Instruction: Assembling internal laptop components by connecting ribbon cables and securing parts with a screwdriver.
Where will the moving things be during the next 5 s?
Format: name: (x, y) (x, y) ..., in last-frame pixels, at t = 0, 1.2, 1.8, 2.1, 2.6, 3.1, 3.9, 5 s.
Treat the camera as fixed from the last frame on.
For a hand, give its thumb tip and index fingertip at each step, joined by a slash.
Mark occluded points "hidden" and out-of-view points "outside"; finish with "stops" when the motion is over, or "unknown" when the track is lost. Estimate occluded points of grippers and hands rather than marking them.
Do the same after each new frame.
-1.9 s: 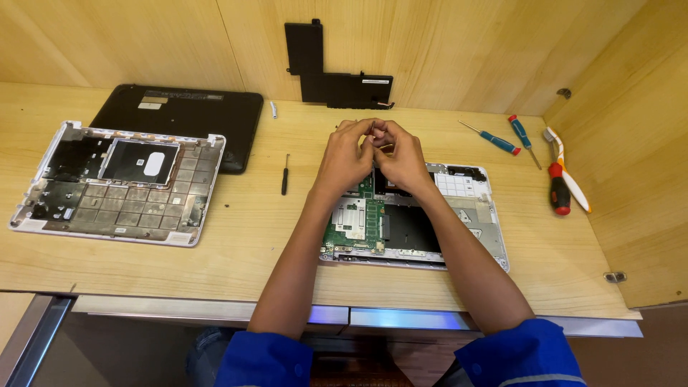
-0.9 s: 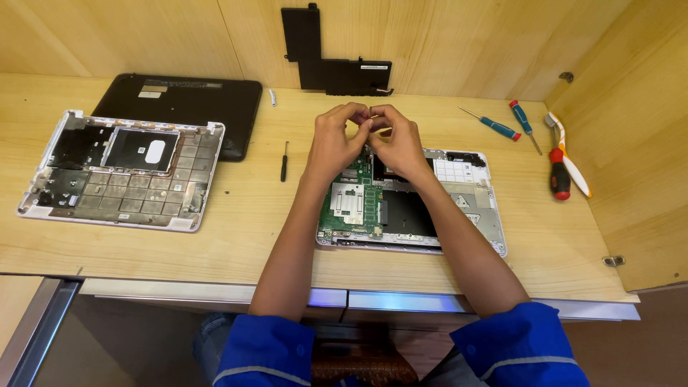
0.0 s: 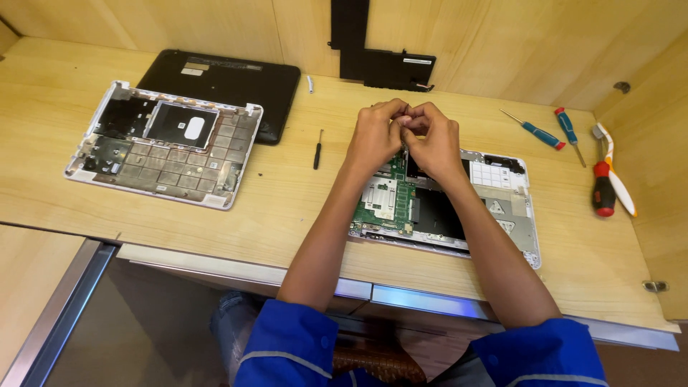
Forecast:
red precision screwdriver: (406, 124) (428, 105) (438, 105) (431, 110) (433, 109) (433, 110) (433, 109) (422, 118)
left hand: (408, 117)/(409, 119) (281, 151)/(282, 152) (388, 107)/(394, 109) (389, 106)/(396, 112) (391, 107)/(397, 114) (391, 108)/(397, 114) (390, 107)/(394, 109) (385, 109)/(390, 120)
right hand: (402, 130)/(406, 117) (418, 111)/(427, 103) (427, 107)/(440, 101) (421, 110)/(434, 103) (421, 110)/(434, 103) (423, 110)/(435, 103) (423, 111)/(436, 103) (411, 119)/(423, 113)

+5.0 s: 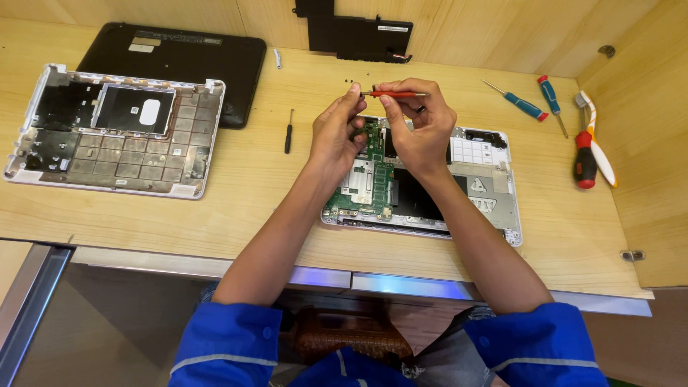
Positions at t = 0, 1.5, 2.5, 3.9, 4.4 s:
red precision screwdriver: (394, 94) (350, 85) (346, 94) (351, 88) (371, 74)
left hand: (356, 84)/(363, 96) (325, 112)/(330, 112) (349, 76)/(346, 71) (327, 79)/(330, 82) (340, 92)/(342, 92)
right hand: (383, 95)/(395, 88) (343, 93)/(347, 90) (344, 94)/(344, 94) (341, 93)/(350, 95) (357, 74)/(364, 76)

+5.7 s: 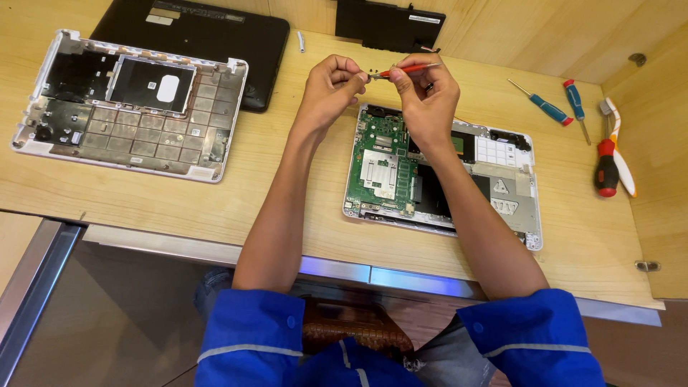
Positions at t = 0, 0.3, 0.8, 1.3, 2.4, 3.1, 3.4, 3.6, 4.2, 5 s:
red precision screwdriver: (406, 70) (407, 68) (392, 78) (382, 85) (376, 88) (377, 83) (376, 78) (376, 80) (380, 80) (382, 91)
left hand: (366, 74)/(358, 73) (369, 79)/(362, 78) (345, 78)/(352, 76) (346, 78)/(353, 79) (375, 78)/(386, 74) (376, 77)/(381, 67) (381, 78)/(387, 60) (382, 78)/(381, 69) (380, 81)/(375, 52) (380, 81)/(382, 71)
right hand: (392, 68)/(398, 66) (393, 68)/(399, 66) (379, 83)/(388, 84) (369, 93)/(380, 94) (373, 93)/(369, 88) (366, 95)/(373, 89) (377, 89)/(371, 67) (376, 92)/(371, 73) (378, 92)/(372, 71) (383, 95)/(381, 95)

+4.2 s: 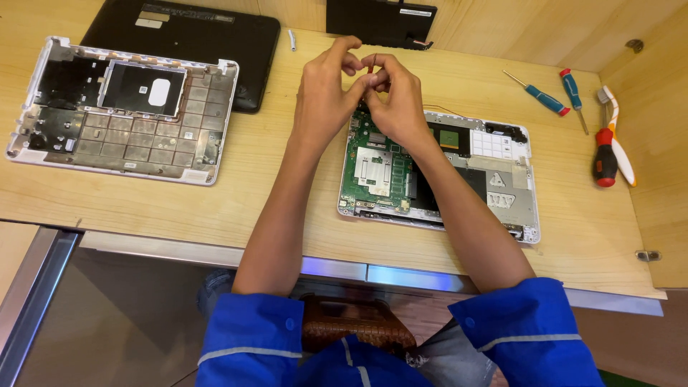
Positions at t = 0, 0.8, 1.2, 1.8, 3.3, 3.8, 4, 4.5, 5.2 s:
red precision screwdriver: (370, 75) (371, 86) (371, 79) (519, 44) (536, 110) (537, 120) stops
left hand: (370, 77)/(363, 46) (370, 76)/(371, 66) (376, 71)/(370, 58) (389, 105)/(388, 98) (392, 93)/(397, 95) (402, 111)/(407, 109) (404, 116)/(406, 112) (403, 108)/(402, 107) (346, 63)/(350, 63)
right hand: (369, 87)/(362, 66) (375, 90)/(373, 90) (369, 88)/(368, 89) (506, 44)/(504, 37) (527, 110)/(526, 103) (485, 125)/(477, 116) (483, 126)/(474, 118) (480, 126)/(473, 117) (518, 113)/(507, 111)

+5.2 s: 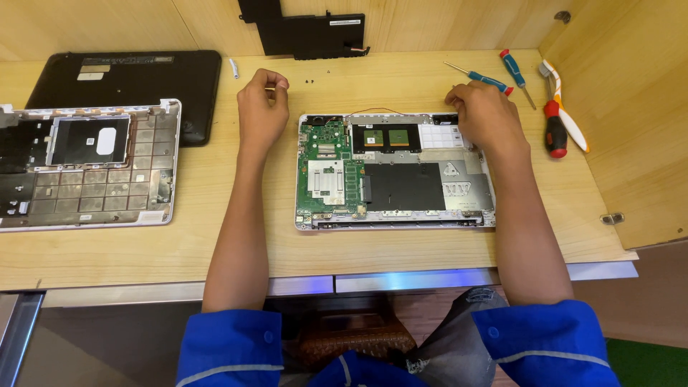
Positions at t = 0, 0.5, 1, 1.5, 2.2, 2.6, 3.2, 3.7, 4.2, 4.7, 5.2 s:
black L-shaped laptop battery: (299, 33) (299, 33) (301, 37) (288, 33) (332, 92) (377, 163) (381, 176) (386, 173) (391, 138) (414, 100) (447, 78)
left hand: (281, 85)/(285, 84) (224, 72)/(233, 69) (276, 14)/outside outside (299, 41)/(256, 47) (374, 116)/(331, 112) (375, 132)/(335, 142) (373, 130)/(331, 137) (346, 96)/(313, 117) (327, 79)/(330, 87) (384, 119)/(367, 99)
right hand: (461, 105)/(451, 104) (461, 102)/(450, 104) (464, 113)/(449, 104) (463, 118)/(448, 104) (457, 113)/(437, 92) (498, 85)/(465, 80) (519, 65)/(486, 76) (493, 69)/(473, 84) (455, 109)/(443, 110) (555, 51)/(510, 50) (454, 91)/(458, 62)

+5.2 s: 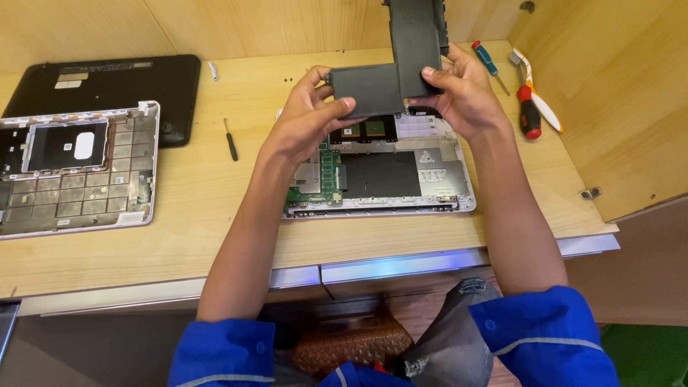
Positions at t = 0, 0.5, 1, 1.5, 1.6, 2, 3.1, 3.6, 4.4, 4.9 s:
black L-shaped laptop battery: (415, 60) (404, 100) (399, 119) (396, 122) stops
left hand: (353, 100)/(337, 83) (323, 69)/(326, 73) (359, 135)/(336, 100) (360, 146)/(341, 115) (359, 144)/(341, 114) (359, 148)/(336, 129) (360, 146)/(335, 119) stops
right hand: (421, 71)/(424, 44) (423, 83)/(410, 74) (410, 103)/(424, 104) (413, 109)/(432, 108) (414, 110)/(432, 106) (405, 147)/(424, 108) (411, 147)/(412, 109) stops

